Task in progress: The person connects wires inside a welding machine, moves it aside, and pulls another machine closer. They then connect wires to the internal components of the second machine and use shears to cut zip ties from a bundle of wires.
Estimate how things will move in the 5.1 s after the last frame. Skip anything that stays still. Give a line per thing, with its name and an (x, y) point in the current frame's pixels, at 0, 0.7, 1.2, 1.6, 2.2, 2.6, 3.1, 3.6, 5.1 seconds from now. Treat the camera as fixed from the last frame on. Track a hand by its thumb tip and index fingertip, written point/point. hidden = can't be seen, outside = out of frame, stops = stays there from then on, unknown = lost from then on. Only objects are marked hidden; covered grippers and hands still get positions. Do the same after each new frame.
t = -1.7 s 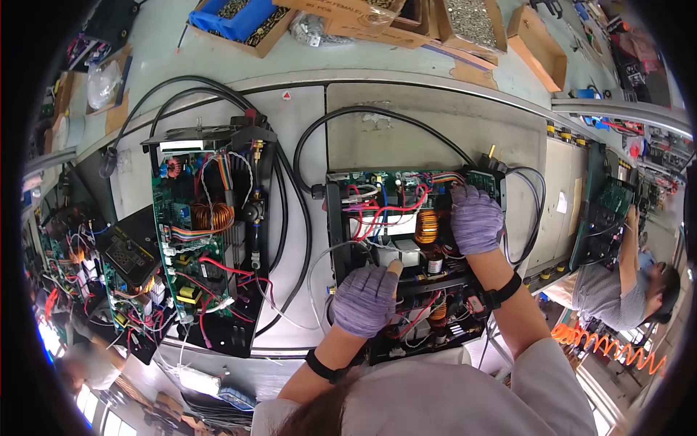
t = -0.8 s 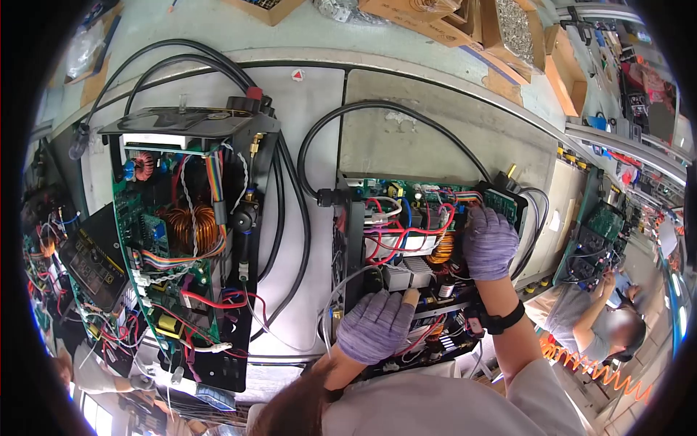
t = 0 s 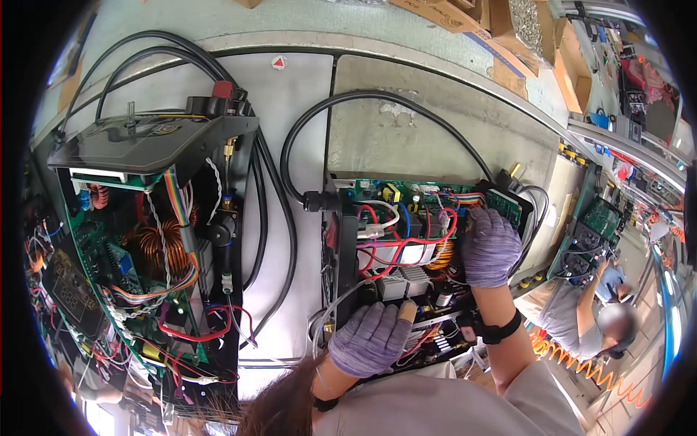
open black welding machine with power cord: (416, 242) (415, 241) (417, 243) (417, 244) (418, 246) (418, 243) (418, 242) (418, 244) (434, 257)
left hand: (400, 328)/(407, 313) (400, 327)/(407, 309) (401, 327)/(406, 315) (400, 329)/(405, 315) (401, 331)/(408, 318) (400, 326)/(407, 313) (400, 327)/(407, 313) (400, 326)/(404, 317) (349, 293)/(337, 282)
right hand: (475, 221)/(476, 213) (472, 232)/(474, 214) (471, 227)/(475, 213) (470, 229)/(471, 215) (472, 230)/(478, 211) (474, 223)/(478, 215) (473, 222)/(475, 216) (472, 228)/(472, 216) (513, 239)/(516, 218)

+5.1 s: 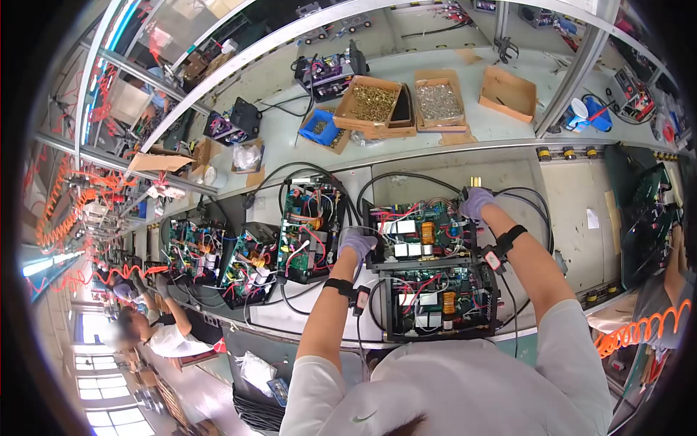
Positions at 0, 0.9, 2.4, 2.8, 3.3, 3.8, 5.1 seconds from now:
open black welding machine with power cord: (419, 231) (427, 213) stops
open black welding machine with power cord: (440, 302) (444, 305) (450, 289) (462, 291) (457, 288) (541, 259) (488, 275)
gray conveyor pallet: (457, 234) (457, 234) (457, 234) (457, 234) (457, 234) (533, 237) (485, 248)
left hand: (373, 242)/(371, 242) (397, 309)/(383, 295) (444, 282)/(445, 268) (444, 287)/(445, 268) (412, 295)/(388, 271) (411, 298)/(407, 286) (432, 311)/(406, 281)
right hand: (462, 209)/(470, 202) (496, 275)/(512, 257) (493, 311)/(511, 286) (496, 315)/(513, 288) (511, 312)/(525, 290) (574, 285)/(579, 278) (542, 302)/(557, 278)

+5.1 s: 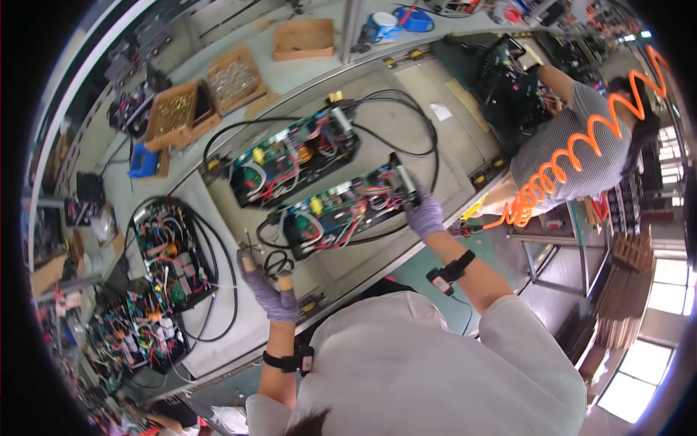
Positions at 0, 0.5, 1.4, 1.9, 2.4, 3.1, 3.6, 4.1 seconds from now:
open black welding machine with power cord: (346, 209) (304, 237) (301, 241) (299, 246) (300, 251) (319, 225) (324, 208) (264, 300)
white-covered conveyor pallet: (202, 289) (202, 289) (202, 289) (202, 289) (202, 289) (202, 289) (181, 322) (168, 352)
small blue plastic bin: hidden (444, 152) (423, 154) (455, 178) (439, 124) hidden hidden hidden
left hand: (286, 271)/(245, 256) (238, 264)/(226, 254) (241, 262)/(228, 256) (239, 266)/(225, 261) (241, 278)/(229, 271) (260, 269)/(238, 261) (227, 359)/(214, 353) (157, 380)/(152, 377)
right hand: (410, 204)/(412, 174) (389, 211)/(384, 184) (432, 168)/(419, 157) (470, 169)/(468, 165) (452, 137)/(454, 144) (397, 146)/(402, 147) (406, 124)/(416, 111) (201, 339)/(182, 323)

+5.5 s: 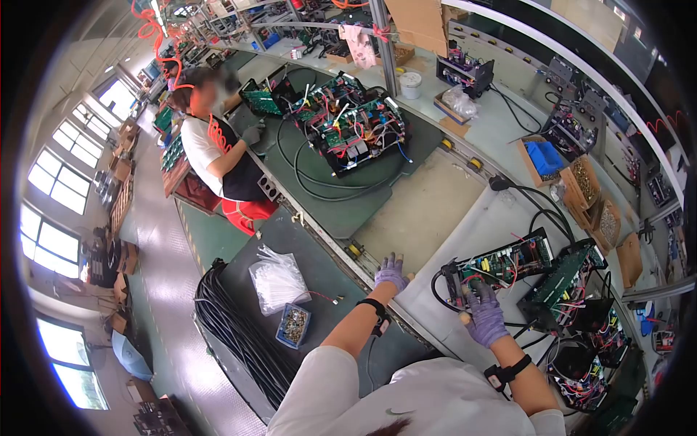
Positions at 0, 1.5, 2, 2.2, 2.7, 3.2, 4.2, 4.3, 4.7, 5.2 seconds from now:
open black welding machine with power cord: (499, 268) (499, 266) (499, 267) (499, 268) (509, 277) stops
white-covered conveyor pallet: (512, 289) (500, 277) (500, 277) (500, 277) (500, 277) (500, 277) (512, 295) (512, 298) (515, 293) (533, 301)
dark green conveyor pallet: (348, 153) (348, 153) (348, 153) (382, 185) (398, 200) (416, 192) stops
blue-handled pliers: hidden hidden hidden hidden hidden (293, 143) (327, 202) (328, 202) (281, 242) (396, 281)
left hand: (408, 270)/(402, 256) (362, 245)/(348, 224) (389, 263)/(371, 245) (412, 282)/(394, 266) (428, 305)/(413, 282) (401, 281)/(386, 264) (323, 211)/(315, 204) (324, 210)/(318, 206) (288, 248)/(290, 252) (405, 306)/(405, 305)

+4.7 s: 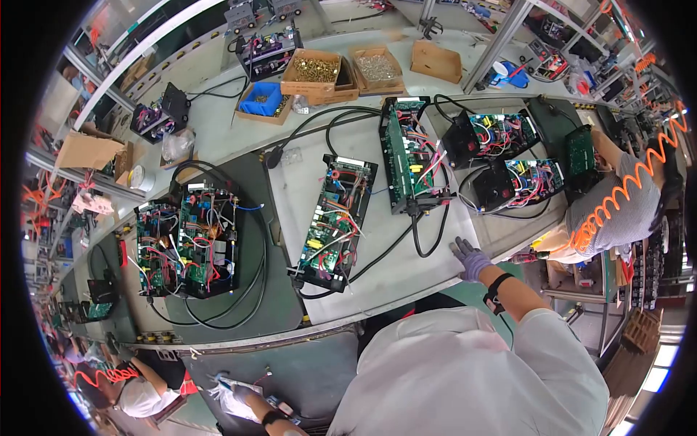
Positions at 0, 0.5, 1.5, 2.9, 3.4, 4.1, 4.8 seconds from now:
gray conveyor pallet: (510, 174) (510, 174) (510, 174) (483, 181) (470, 179) stops
white-covered conveyor pallet: (370, 213) (384, 205) (372, 216) stops
blue-handled pliers: (223, 383) (267, 353) (398, 273) (384, 294) (441, 257) (475, 238) (491, 203)
left hand: (230, 379)/(236, 378) (296, 355)/(297, 352) (431, 274)/(424, 271) (412, 313)/(399, 305) (460, 270)/(446, 259) (502, 244)/(487, 239) (511, 198)/(493, 198)
right hand: (460, 274)/(452, 245) (460, 281)/(445, 254) (490, 250)/(494, 229) (443, 242)/(446, 240) (492, 241)/(491, 244) (539, 186)/(542, 186) (527, 186)/(526, 190)

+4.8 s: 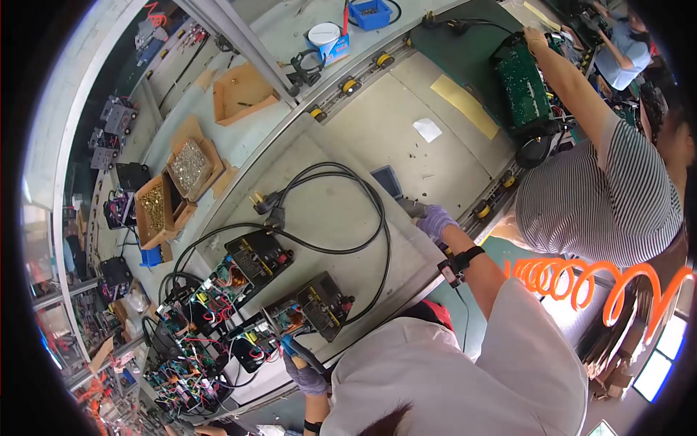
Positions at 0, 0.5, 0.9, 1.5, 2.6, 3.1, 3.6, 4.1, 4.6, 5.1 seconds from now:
gray conveyor pallet: (321, 251) (321, 251) (321, 251) (321, 251) (285, 298) (274, 299) (322, 252) (339, 271) (319, 352) (319, 352)
white-covered conveyor pallet: (234, 354) (234, 354) (234, 354) (234, 354) (234, 354) (234, 354) (234, 354) (234, 354) (234, 354) (222, 366)
blue-handled pliers: (292, 346) (284, 358) (284, 382) (288, 394) (293, 359) (292, 356) (304, 337) (345, 297) (291, 330) (291, 342)
left hand: (295, 357)/(290, 342) (291, 369)/(285, 354) (292, 393)/(288, 379) (296, 404)/(290, 390) (295, 371)/(292, 366) (295, 365)/(290, 356) (299, 340)/(295, 337) (352, 306)/(349, 298) (303, 341)/(296, 337) (275, 370)/(265, 365)
right hand: (415, 218)/(423, 217) (406, 169)/(412, 171) (399, 169)/(405, 160) (385, 179)/(389, 165) (382, 311)/(370, 294) (380, 312)/(380, 285) (410, 273)/(415, 247) (369, 288)/(360, 278) (353, 318)/(357, 306) (360, 324)/(359, 311)

